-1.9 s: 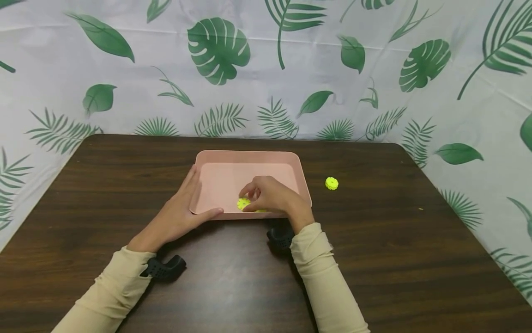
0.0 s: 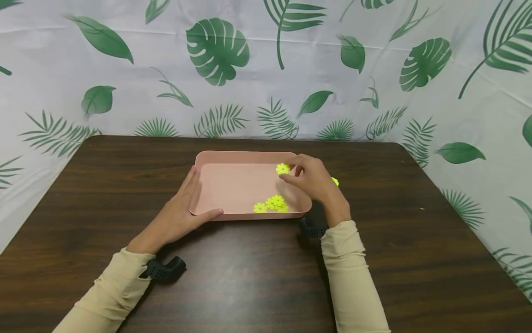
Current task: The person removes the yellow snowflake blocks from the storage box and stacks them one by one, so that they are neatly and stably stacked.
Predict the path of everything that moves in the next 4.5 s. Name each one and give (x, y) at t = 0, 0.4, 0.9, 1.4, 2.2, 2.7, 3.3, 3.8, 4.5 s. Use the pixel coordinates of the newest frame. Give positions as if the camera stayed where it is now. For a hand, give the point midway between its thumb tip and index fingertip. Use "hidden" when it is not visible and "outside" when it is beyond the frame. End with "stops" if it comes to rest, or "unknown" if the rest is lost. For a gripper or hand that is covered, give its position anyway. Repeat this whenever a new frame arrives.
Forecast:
yellow snowflake block: (283, 169) (312, 169) (333, 175) (333, 180) stops
right hand: (284, 173) (314, 172) (336, 176) (336, 181) (335, 182) (335, 183) (335, 184) (334, 172) (289, 173)

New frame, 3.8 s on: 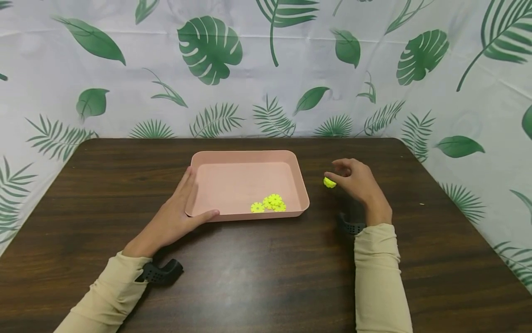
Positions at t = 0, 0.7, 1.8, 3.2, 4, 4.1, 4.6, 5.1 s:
yellow snowflake block: (275, 200) (275, 200) (273, 196) (317, 171) (336, 175) (335, 176) (331, 177) (330, 177)
right hand: (331, 170) (285, 172) (273, 199) (318, 173) (338, 176) (337, 176) (333, 178) (333, 179)

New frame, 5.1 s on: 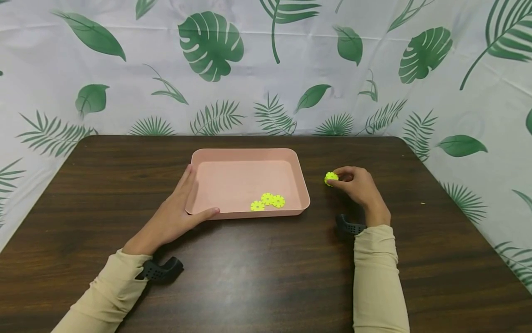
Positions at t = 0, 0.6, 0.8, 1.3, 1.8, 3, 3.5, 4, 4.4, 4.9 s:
yellow snowflake block: (268, 199) (268, 199) (268, 199) (268, 199) (268, 199) (266, 197) (261, 189) (261, 188) (261, 188) (272, 171)
right hand: (334, 178) (335, 176) (334, 169) (313, 165) (290, 169) (266, 200) (260, 193) (260, 191) (262, 191) (273, 177)

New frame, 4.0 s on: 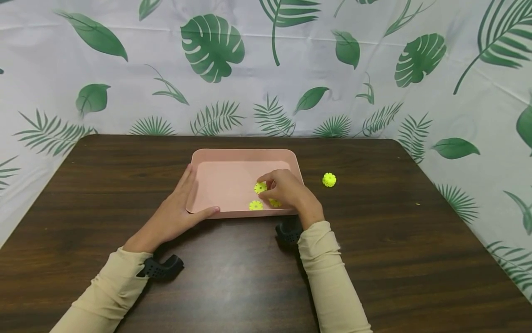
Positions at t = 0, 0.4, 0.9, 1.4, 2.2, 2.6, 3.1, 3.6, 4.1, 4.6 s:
yellow snowflake block: (260, 188) (261, 188) (271, 171) (297, 166) (326, 167) (336, 169) (335, 173) (332, 176) stops
right hand: (260, 190) (261, 190) (273, 176) (298, 170) (328, 169) (338, 170) (337, 174) (334, 176) stops

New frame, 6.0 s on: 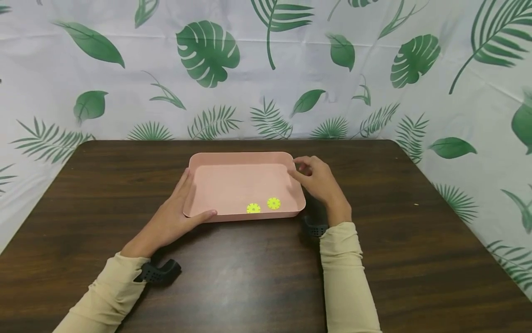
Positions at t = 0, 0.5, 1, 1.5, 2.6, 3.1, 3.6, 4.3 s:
yellow snowflake block: (254, 208) (254, 208) (254, 208) (252, 208) (251, 199) (251, 199) (254, 192) (284, 171)
right hand: (293, 167) (266, 177) (256, 206) (255, 209) (252, 201) (252, 202) (256, 195) (286, 174)

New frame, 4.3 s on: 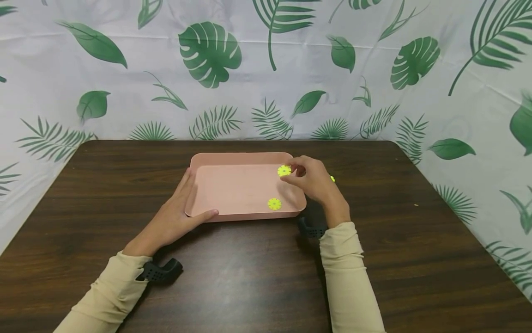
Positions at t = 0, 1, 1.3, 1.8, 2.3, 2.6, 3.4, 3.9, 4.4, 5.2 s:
yellow snowflake block: (284, 171) (333, 170) (330, 174) (329, 176) stops
right hand: (287, 174) (335, 172) (333, 176) (332, 177) (332, 177) (331, 179) (328, 170) (298, 175) (273, 191) (275, 202)

